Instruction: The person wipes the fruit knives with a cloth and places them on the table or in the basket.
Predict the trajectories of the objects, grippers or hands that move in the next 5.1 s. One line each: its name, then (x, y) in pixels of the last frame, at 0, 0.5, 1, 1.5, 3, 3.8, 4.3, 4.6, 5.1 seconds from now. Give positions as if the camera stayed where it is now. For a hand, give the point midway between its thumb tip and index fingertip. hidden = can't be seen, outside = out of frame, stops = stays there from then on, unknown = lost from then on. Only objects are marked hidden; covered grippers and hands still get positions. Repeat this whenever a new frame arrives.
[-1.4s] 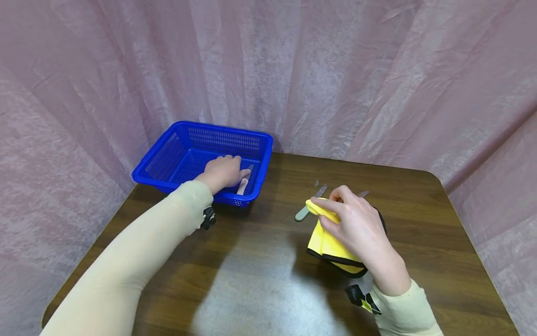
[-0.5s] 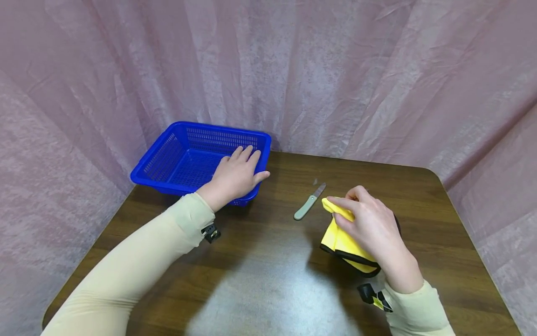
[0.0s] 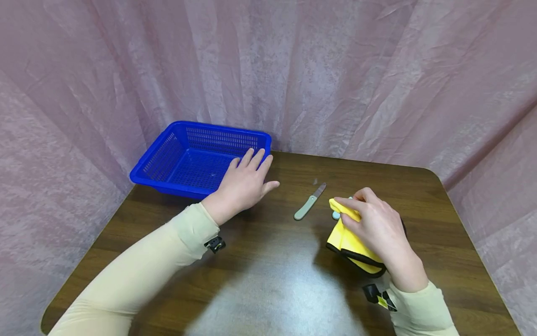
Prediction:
yellow cloth with black trim: (356, 239) (360, 241) (363, 240) (365, 240) (365, 246) (366, 247) (365, 246) stops
left hand: (273, 170) (289, 182) (303, 192) (308, 199) (307, 207) (304, 206) (301, 202) (301, 199) (300, 196)
right hand: (337, 206) (342, 208) (346, 209) (347, 210) (348, 214) (348, 215) (346, 215) (345, 213) (346, 210)

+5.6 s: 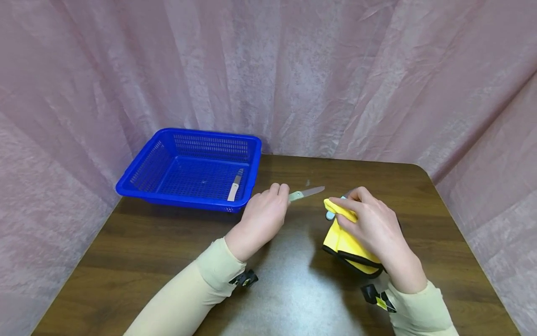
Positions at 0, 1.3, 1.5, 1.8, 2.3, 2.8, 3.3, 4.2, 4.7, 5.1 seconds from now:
yellow cloth with black trim: (352, 240) (328, 230) (324, 227) (317, 222) (310, 217) (308, 220) (309, 221) (314, 218) (316, 217) (319, 217)
green-handled fruit knife: (298, 195) (276, 196) (274, 194) stops
left hand: (283, 199) (261, 199) (259, 199) stops
right hand: (333, 206) (308, 197) (304, 194) (297, 191) (288, 190) (285, 193) (284, 193) (291, 191) (294, 189) (297, 189)

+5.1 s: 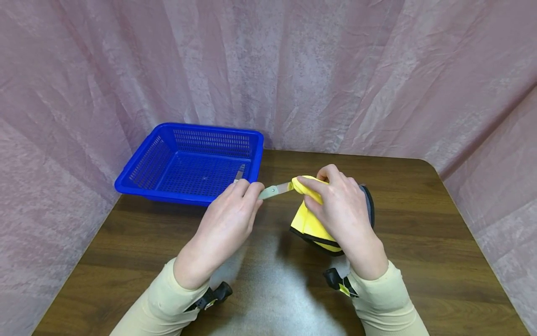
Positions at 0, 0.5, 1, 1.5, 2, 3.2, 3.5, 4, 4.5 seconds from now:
yellow cloth with black trim: (324, 217) (327, 215) (329, 214) (331, 213) (334, 212) (315, 222) (315, 222) (318, 221) (322, 219)
right hand: (301, 187) (305, 186) (309, 184) (311, 183) (314, 181) (289, 194) (289, 195) (293, 193) (299, 189)

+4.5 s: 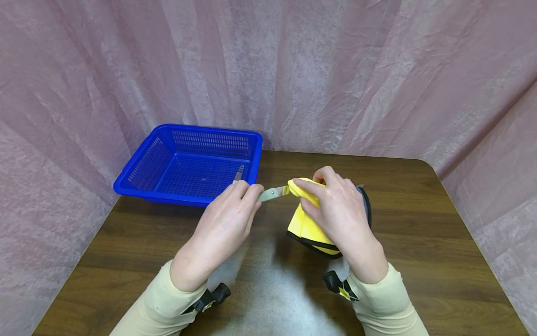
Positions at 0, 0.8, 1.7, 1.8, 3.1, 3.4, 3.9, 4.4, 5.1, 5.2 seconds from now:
yellow cloth with black trim: (321, 219) (326, 216) (331, 214) (331, 213) (324, 216) (322, 217) (314, 222) stops
right hand: (297, 190) (305, 186) (312, 183) (312, 182) (305, 185) (302, 186) (290, 194) stops

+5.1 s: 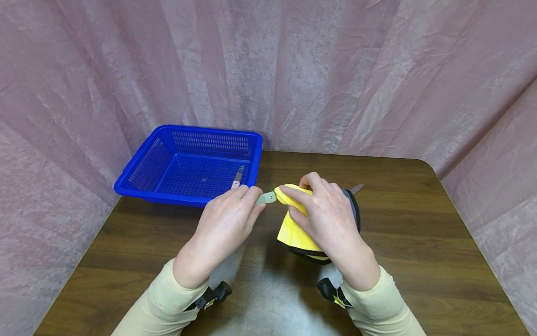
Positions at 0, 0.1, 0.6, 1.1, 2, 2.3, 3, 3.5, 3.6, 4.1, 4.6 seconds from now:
yellow cloth with black trim: (310, 224) (311, 224) (314, 222) (318, 220) (322, 218) (322, 217) (326, 216) (328, 215) (329, 215) (317, 219) (309, 224)
right hand: (286, 197) (286, 196) (290, 194) (294, 191) (300, 188) (302, 187) (305, 186) (309, 184) (309, 184) (294, 190) (284, 196)

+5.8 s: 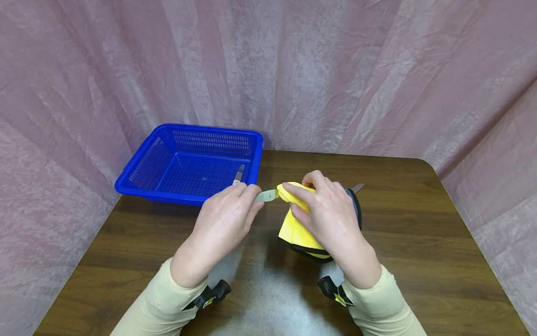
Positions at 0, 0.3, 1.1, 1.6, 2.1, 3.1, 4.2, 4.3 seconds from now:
yellow cloth with black trim: (312, 222) (315, 221) (320, 218) (322, 217) (324, 217) (326, 217) (316, 224) (314, 228)
green-handled fruit knife: (270, 196) (269, 195) (267, 193) (265, 192) (263, 191) (251, 184) (219, 169) (216, 167)
left hand: (258, 199) (257, 199) (255, 198) (254, 197) (252, 195) (240, 189) (208, 178) (205, 177)
right hand: (287, 195) (290, 193) (298, 188) (301, 187) (303, 186) (306, 186) (293, 194) (291, 198)

